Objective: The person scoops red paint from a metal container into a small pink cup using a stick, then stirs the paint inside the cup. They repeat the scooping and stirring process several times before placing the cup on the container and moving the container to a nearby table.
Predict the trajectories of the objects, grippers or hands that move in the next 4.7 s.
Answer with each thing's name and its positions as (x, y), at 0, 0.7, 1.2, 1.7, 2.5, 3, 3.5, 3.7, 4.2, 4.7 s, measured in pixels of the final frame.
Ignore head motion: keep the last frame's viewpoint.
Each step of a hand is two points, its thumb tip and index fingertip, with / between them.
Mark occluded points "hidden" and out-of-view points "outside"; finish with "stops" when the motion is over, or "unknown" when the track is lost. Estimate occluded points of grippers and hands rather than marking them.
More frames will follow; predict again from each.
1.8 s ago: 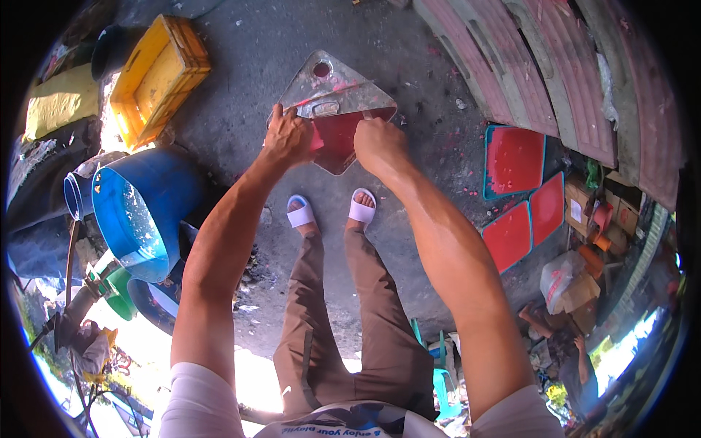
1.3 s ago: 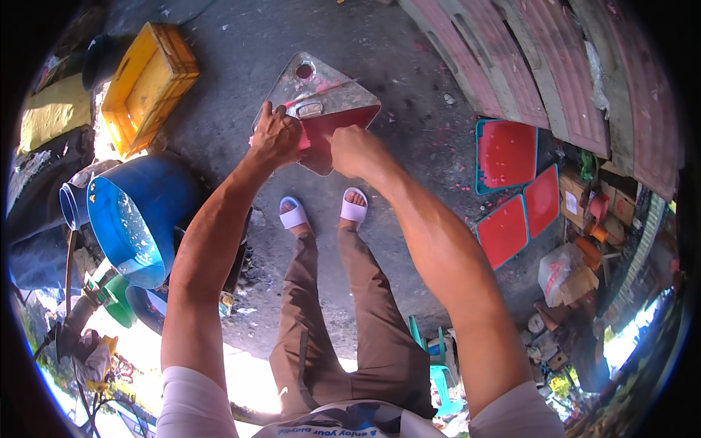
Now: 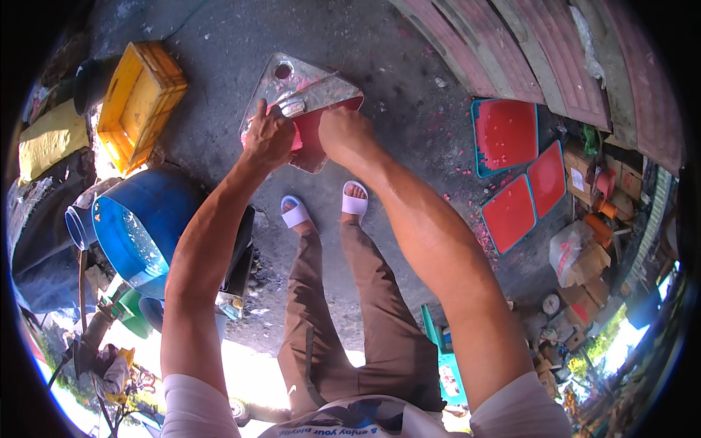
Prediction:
long wooden stick: hidden hidden hidden (314, 120) hidden hidden (312, 126) (312, 127) (312, 130) (337, 146)
right hand: (327, 131)/(330, 131) (331, 133)/(332, 130) (327, 140)/(328, 140) (328, 135)/(329, 137) (326, 129)/(328, 133) (331, 135)/(332, 136) (328, 127)/(331, 128) (334, 128)/(341, 132) (326, 131)/(330, 134) (369, 175)/(373, 174)

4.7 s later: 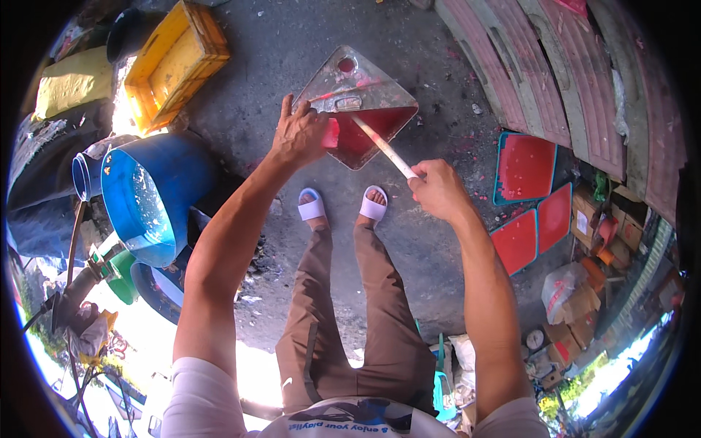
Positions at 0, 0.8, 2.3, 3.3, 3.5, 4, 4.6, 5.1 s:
small pink plastic cup: (326, 132) (317, 140) (317, 146) (325, 155) (326, 132) (321, 81) stops
long wooden stick: (386, 148) (402, 195) (482, 172) (435, 202) (430, 200) (426, 201) (431, 205) (443, 205)
left hand: (318, 146)/(323, 120) (316, 151)/(314, 125) (315, 160)/(314, 132) (322, 166)/(320, 139) (332, 145)/(323, 116) (339, 92)/(307, 67) (310, 115)/(278, 82) (396, 117)/(410, 105)
right hand: (411, 182)/(413, 181) (441, 267)/(445, 248) (488, 289)/(485, 288) (446, 293)/(455, 283) (447, 282)/(454, 273) (443, 286)/(452, 273) (450, 289)/(458, 275) (462, 288)/(470, 274)

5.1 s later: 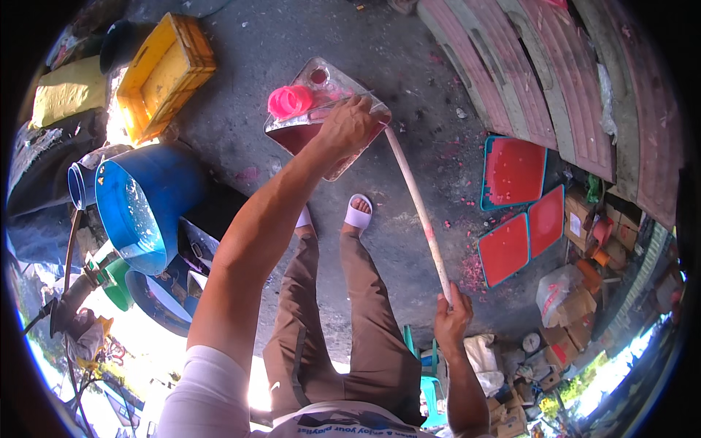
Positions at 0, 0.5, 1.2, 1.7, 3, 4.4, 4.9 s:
small pink plastic cup: (290, 103) (290, 103) (290, 103) (290, 103) (284, 102) (298, 156) (302, 155)
long wooden stick: (423, 214) (422, 220) (424, 236) (378, 233) (382, 231) (361, 198) (363, 204)
left hand: (370, 126)/(385, 114) (381, 117)/(384, 115) (440, 55)/(447, 45) (281, 172)/(281, 144) (317, 106)/(288, 87) (295, 163)/(302, 135) (294, 162)/(303, 137)
right hand: (443, 297)/(451, 283) (446, 301)/(453, 286) (431, 311)/(438, 300) (408, 315)/(412, 309) (395, 314)/(399, 312) (423, 239)/(422, 234) (414, 253)/(421, 246)

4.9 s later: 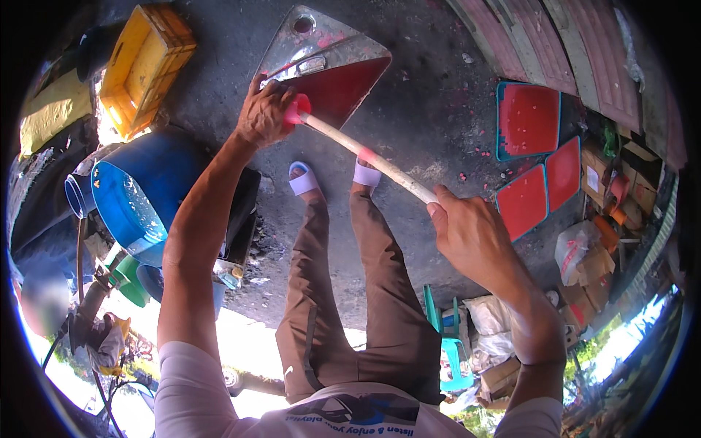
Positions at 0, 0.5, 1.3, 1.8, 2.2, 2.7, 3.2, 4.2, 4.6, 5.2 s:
small pink plastic cup: (294, 109) (289, 105) (282, 111) (276, 110) (273, 108) (279, 111) (281, 114) (269, 118) (263, 109) (263, 111)
long wooden stick: (369, 157) (400, 147) (359, 77) (352, 86) (387, 110) (385, 167) (398, 166) (369, 150) (370, 150) (365, 123)
left hand: (289, 121)/(295, 93) (281, 117)/(285, 93) (292, 129)/(281, 97) (286, 127)/(281, 93) (278, 125)/(276, 90) (292, 129)/(280, 97) (285, 133)/(285, 95) (274, 131)/(275, 93) (267, 124)/(264, 86) (268, 126)/(272, 89)
right hand: (434, 209)/(440, 200) (469, 219)/(473, 195) (380, 114)/(385, 109) (370, 114)/(375, 116) (437, 171)/(440, 160) (445, 250)/(449, 239) (505, 244)/(505, 211) (448, 190)/(443, 166) (451, 199)/(446, 178) (473, 161)/(456, 132)

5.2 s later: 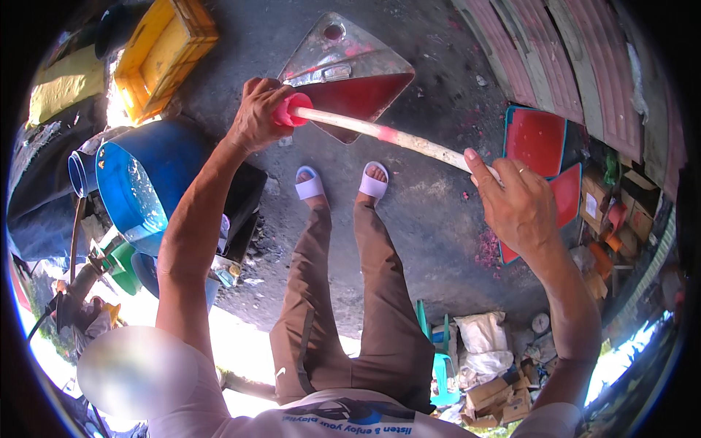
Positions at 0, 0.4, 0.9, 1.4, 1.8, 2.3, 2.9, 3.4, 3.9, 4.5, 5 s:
small pink plastic cup: (290, 111) (287, 113) (291, 101) (292, 102) (291, 107) (306, 107) (309, 106) (309, 103) (297, 106) (296, 118) (295, 118)
long wooden stick: (388, 135) (386, 114) (394, 119) (394, 141) (385, 154) (407, 152) (402, 148) (414, 129) (400, 92) (352, 107) (368, 98)
left hand: (286, 127)/(296, 91) (281, 124)/(298, 93) (290, 111)/(300, 78) (288, 115)/(298, 76) (287, 120)/(297, 83) (298, 123)/(302, 90) (299, 118)/(308, 91) (310, 119)/(301, 96) (306, 124)/(295, 93) (302, 133)/(288, 99) (300, 137)/(290, 115)
right hand: (485, 180)/(472, 151) (484, 146)/(467, 119) (486, 169)/(472, 136) (475, 187)/(471, 162) (458, 199)/(454, 179) (483, 217)/(483, 196) (467, 204)/(468, 183) (476, 191)/(477, 172) (408, 128)/(411, 131) (369, 132)/(372, 132) (376, 126)/(380, 130)

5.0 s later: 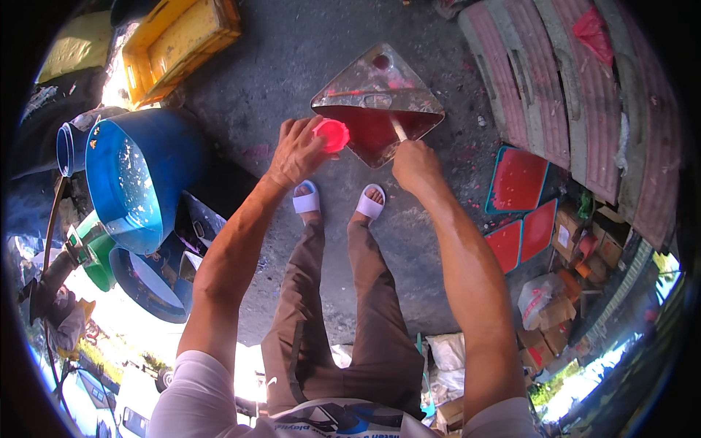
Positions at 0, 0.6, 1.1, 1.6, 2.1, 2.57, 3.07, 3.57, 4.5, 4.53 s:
small pink plastic cup: (330, 136) (322, 137) (369, 135) (378, 117) (377, 121) (376, 126) (381, 133) (363, 128) (339, 134) (339, 135)
long wooden stick: (399, 129) (372, 134) (428, 157) (435, 158) (443, 157) (441, 159) (436, 163) (442, 191) (441, 210) (441, 209)
left hand: (329, 155)/(328, 132) (317, 154)/(318, 139) (362, 147)/(359, 142) (375, 117)/(370, 112) (378, 106)/(375, 103) (371, 123)/(368, 124) (368, 142)/(367, 141) (350, 140)/(359, 136) (332, 142)/(330, 138) (330, 142)/(329, 139)
right hand: (403, 156)/(404, 160) (388, 155)/(385, 156) (430, 213)/(439, 198) (436, 209)/(444, 200) (450, 203)/(454, 198) (448, 213)/(452, 201) (438, 221)/(445, 207) (468, 266)/(472, 254) (486, 266)/(489, 251) (486, 264)/(489, 249)

